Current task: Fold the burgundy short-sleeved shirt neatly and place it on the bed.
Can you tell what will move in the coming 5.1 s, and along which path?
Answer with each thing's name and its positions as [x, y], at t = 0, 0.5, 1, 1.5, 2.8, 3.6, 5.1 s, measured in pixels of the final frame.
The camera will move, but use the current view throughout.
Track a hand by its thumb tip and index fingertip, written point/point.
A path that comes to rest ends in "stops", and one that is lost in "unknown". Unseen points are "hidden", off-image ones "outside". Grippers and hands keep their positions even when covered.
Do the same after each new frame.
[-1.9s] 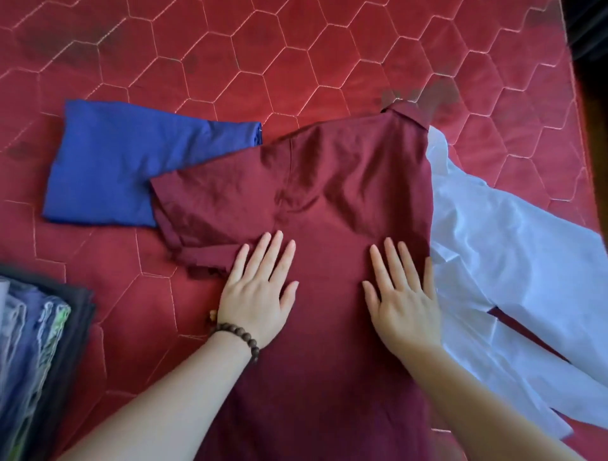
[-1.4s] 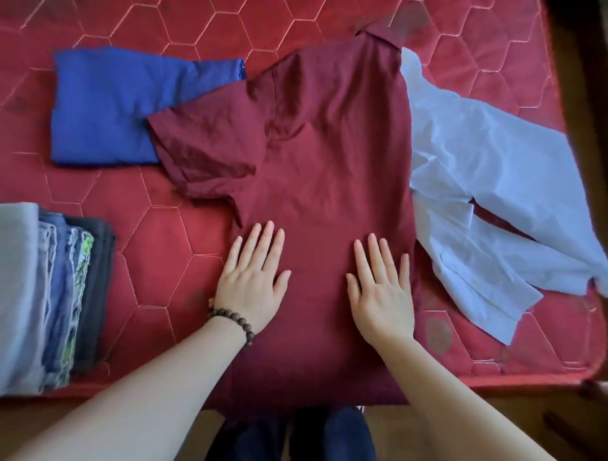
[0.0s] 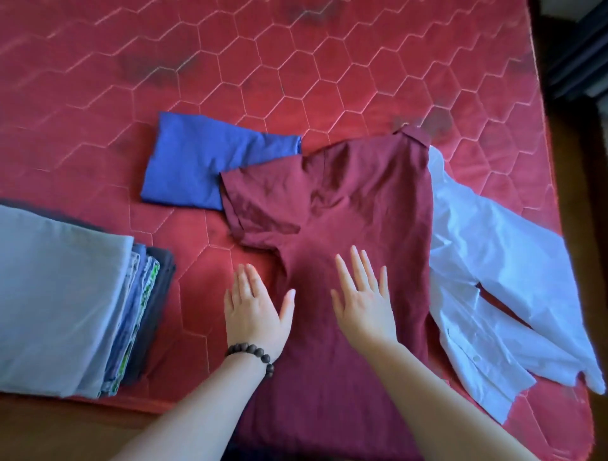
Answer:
burgundy short-sleeved shirt: [328, 280] [334, 255] [357, 256] [358, 267] [361, 230] [365, 246] [355, 282]
left hand: [290, 288]/[247, 263] [269, 224]/[253, 249] [292, 254]/[304, 235] [293, 269]/[306, 238] [341, 126]/[331, 130] [364, 172]/[360, 143] [300, 406]/[298, 364]
right hand: [335, 288]/[339, 254] [267, 183]/[252, 158] [332, 174]/[322, 172] [344, 209]/[358, 207] [423, 126]/[428, 126] [378, 169]/[382, 149] [363, 398]/[377, 361]

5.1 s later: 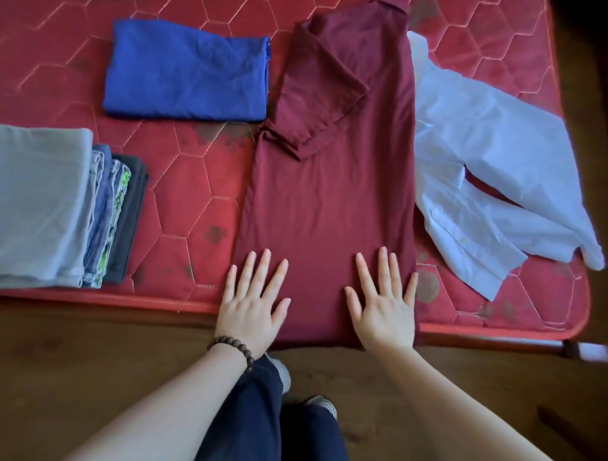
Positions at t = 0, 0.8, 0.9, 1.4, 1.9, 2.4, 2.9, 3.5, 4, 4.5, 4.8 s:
burgundy short-sleeved shirt: [334, 176] [337, 186] [336, 188] [340, 150] [337, 156] [337, 165] [338, 170] [343, 146] [339, 136] [332, 201] [329, 236]
left hand: [286, 298]/[282, 262] [232, 336]/[276, 302] [237, 335]/[274, 305] [275, 190]/[290, 204] [264, 241]/[253, 244] [245, 253]/[241, 246] [263, 252]/[242, 244] [261, 149]/[268, 138] [254, 189]/[251, 203] [242, 262]/[233, 278] [245, 298]/[238, 295]
right hand: [350, 288]/[362, 255] [384, 340]/[366, 311] [381, 335]/[370, 315] [389, 213]/[381, 217] [403, 243]/[397, 253] [412, 255]/[414, 274] [398, 264]/[404, 276] [436, 169]/[426, 161] [401, 210]/[401, 223] [391, 282]/[392, 289] [390, 318]/[400, 331]

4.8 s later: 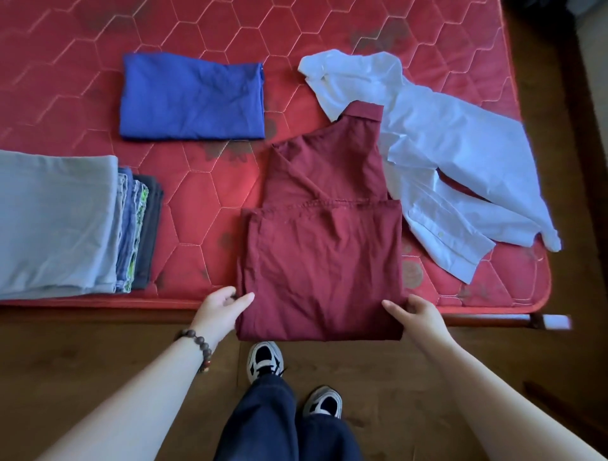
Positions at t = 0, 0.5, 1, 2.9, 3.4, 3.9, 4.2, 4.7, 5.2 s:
burgundy short-sleeved shirt: [325, 236] [324, 232] [321, 194] [317, 189] [314, 205] [339, 148] [351, 108] [297, 205] [296, 216]
left hand: [257, 293]/[249, 292] [267, 228]/[253, 240] [256, 148]/[259, 146] [321, 215]/[329, 186] unknown
right hand: [381, 302]/[390, 313] [376, 227]/[377, 223] [389, 131]/[385, 130] [351, 233]/[362, 211] [362, 225]/[370, 224] [398, 172]/[408, 163] [371, 220]/[370, 193] [292, 273]/[296, 242] [333, 194]/[343, 160]

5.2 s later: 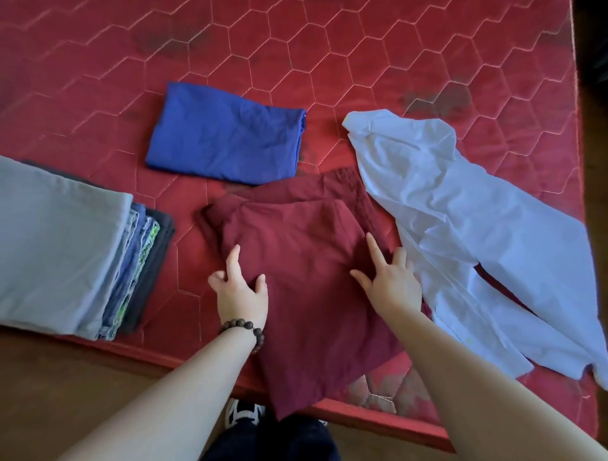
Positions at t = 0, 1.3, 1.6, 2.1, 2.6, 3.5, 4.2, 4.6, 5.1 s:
burgundy short-sleeved shirt: [309, 285] [306, 297] [313, 292] [313, 286] [311, 289] [314, 261] [309, 299] [308, 287] [310, 288]
left hand: [263, 277]/[238, 245] [294, 248]/[299, 217] [296, 246]/[298, 218] [286, 315]/[293, 289] [255, 334]/[266, 300] [255, 269]/[251, 273] [245, 278]/[247, 284] [231, 256]/[222, 238] [279, 276]/[286, 246]
right hand: [354, 268]/[372, 233] [313, 261]/[315, 234] [334, 266]/[344, 238] [296, 309]/[300, 279] [330, 343]/[342, 308] [372, 310]/[366, 306] [368, 308]/[367, 307] [379, 290]/[401, 286] [293, 286]/[303, 256]

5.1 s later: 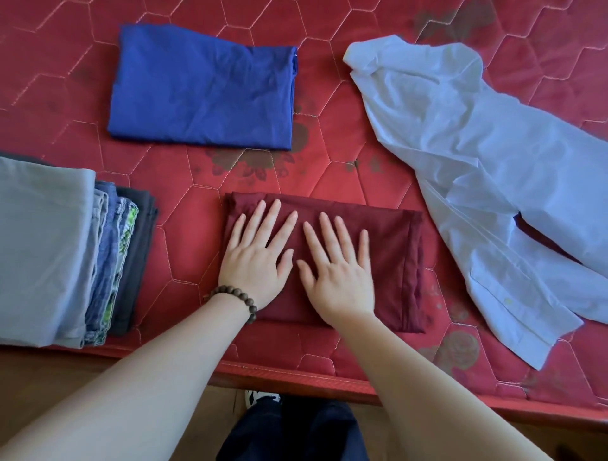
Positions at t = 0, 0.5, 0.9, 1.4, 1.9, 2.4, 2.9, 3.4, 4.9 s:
burgundy short-sleeved shirt: [323, 261] [322, 263] [324, 262] [323, 263] [323, 266] [204, 80] [200, 88] [199, 82] [208, 96]
left hand: [286, 251]/[290, 215] [287, 253]/[290, 212] [289, 256]/[291, 213] [269, 245]/[262, 205] [258, 246]/[266, 221] [121, 62]/[124, 24] [133, 81]/[128, 45] [123, 73]/[122, 39] [186, 95]/[181, 55]
right hand: [304, 261]/[311, 226] [349, 268]/[362, 230] [349, 267]/[361, 230] [367, 258]/[390, 226] [370, 257]/[375, 227] [272, 66]/[277, 38] [266, 91]/[270, 62] [264, 100]/[265, 71] [254, 94]/[266, 63]

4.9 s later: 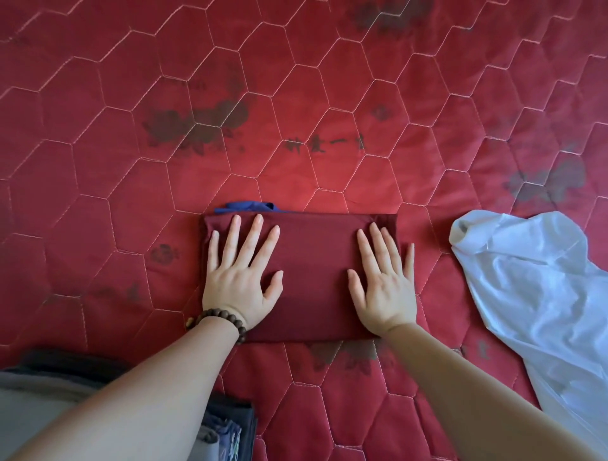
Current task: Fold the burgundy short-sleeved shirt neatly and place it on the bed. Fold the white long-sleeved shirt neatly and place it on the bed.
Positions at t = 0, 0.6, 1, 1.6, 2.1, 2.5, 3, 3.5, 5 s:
burgundy short-sleeved shirt: [304, 276] [306, 278] [302, 292] [302, 292] [302, 292] [302, 292] [302, 292] [302, 292] hidden
white long-sleeved shirt: [546, 309] [546, 309] [546, 309] [546, 309] [514, 380] [605, 414] outside hidden hidden
left hand: [276, 269]/[273, 227] [267, 264]/[261, 215] [455, 303]/[456, 248] [494, 328]/[485, 279] [517, 332]/[534, 327] outside unknown
right hand: [351, 269]/[361, 232] [358, 267]/[364, 226] [499, 290]/[539, 242] [539, 340]/[544, 310] [523, 291]/[500, 263] outside unknown

